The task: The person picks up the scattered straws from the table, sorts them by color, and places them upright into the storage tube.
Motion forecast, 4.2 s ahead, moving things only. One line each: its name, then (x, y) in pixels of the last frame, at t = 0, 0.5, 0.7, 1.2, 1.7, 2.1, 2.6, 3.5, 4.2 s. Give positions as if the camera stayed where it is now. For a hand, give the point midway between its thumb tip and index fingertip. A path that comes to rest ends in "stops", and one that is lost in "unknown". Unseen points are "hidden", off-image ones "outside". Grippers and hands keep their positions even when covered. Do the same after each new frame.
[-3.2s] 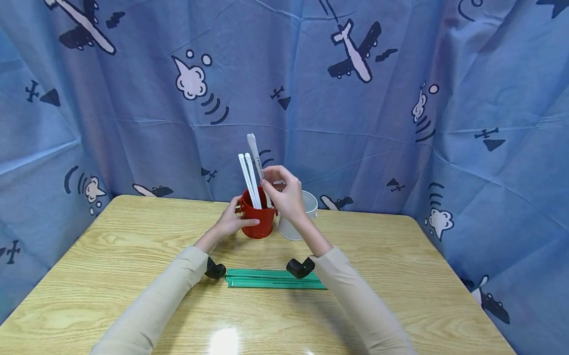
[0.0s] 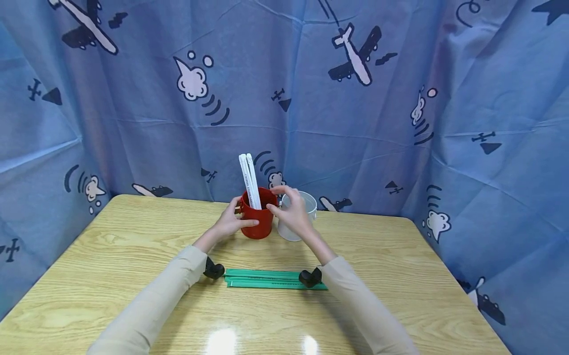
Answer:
left hand: (261, 207) (257, 209) (254, 210) (250, 220) (263, 241) (273, 247) (279, 254) (283, 269) (284, 273)
right hand: (279, 197) (292, 200) (299, 201) (311, 202) (313, 207) stops

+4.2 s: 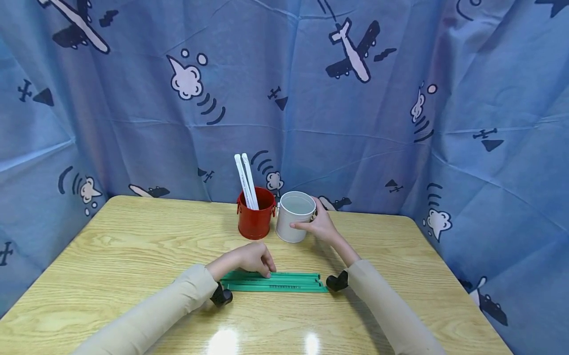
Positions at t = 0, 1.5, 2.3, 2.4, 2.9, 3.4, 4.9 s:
green wrapped straw: (271, 274) (269, 251) (276, 224) (278, 220) (286, 203) (291, 182) (289, 175)
left hand: (282, 274) (278, 251) (285, 225) (287, 222) (294, 206) (299, 185) (297, 175)

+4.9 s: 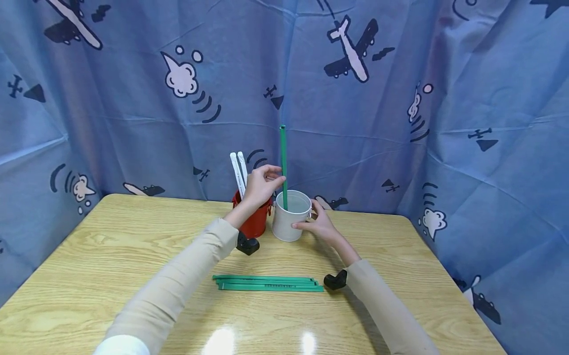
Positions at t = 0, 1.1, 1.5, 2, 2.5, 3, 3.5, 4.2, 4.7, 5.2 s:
green wrapped straw: (284, 174) (282, 194) (300, 198) stops
left hand: (293, 173) (290, 184) (289, 186) (287, 191) (288, 206) (286, 234) (287, 261) (286, 280) stops

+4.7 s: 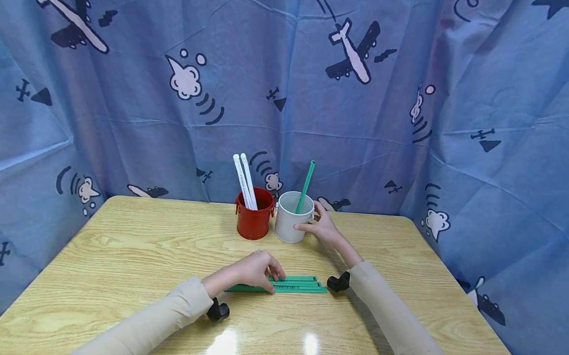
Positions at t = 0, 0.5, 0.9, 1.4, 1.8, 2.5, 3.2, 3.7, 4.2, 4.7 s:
green wrapped straw with black print: (275, 290) (274, 287) (274, 287) (274, 287) (274, 289) (275, 281) (277, 267) (279, 249) (285, 230) (289, 213)
left hand: (289, 285) (288, 284) (287, 285) (286, 286) (286, 288) (285, 279) (286, 266) (287, 249) (292, 231) (296, 215)

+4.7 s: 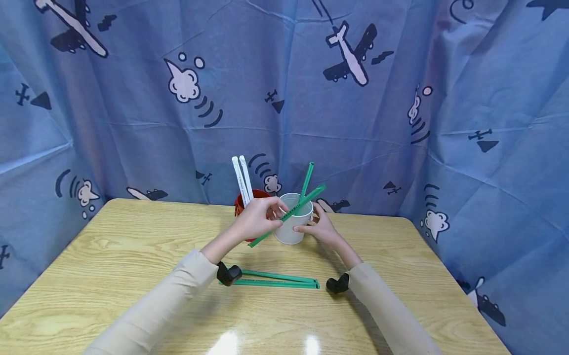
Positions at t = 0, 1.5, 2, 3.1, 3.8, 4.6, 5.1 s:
green wrapped straw with black print: (288, 215) (301, 161) (299, 174) (303, 194) (306, 198) stops
left hand: (295, 217) (309, 167) (307, 175) (309, 192) (308, 196) (299, 201) (294, 217)

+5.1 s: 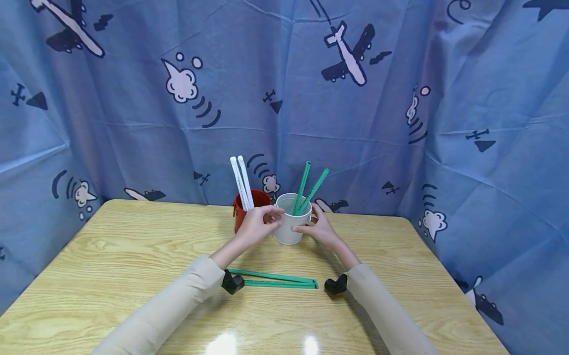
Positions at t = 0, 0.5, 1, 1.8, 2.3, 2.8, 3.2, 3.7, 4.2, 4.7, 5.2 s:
green wrapped straw: (268, 276) (268, 276) (268, 276) (268, 276) (267, 275) (266, 274) (265, 273) (264, 271) (262, 268) (263, 257) (268, 245)
left hand: (293, 218) (289, 237) (282, 252) (277, 266) (276, 267) (274, 271) (273, 272) (273, 271) (272, 268) (272, 258) (277, 246)

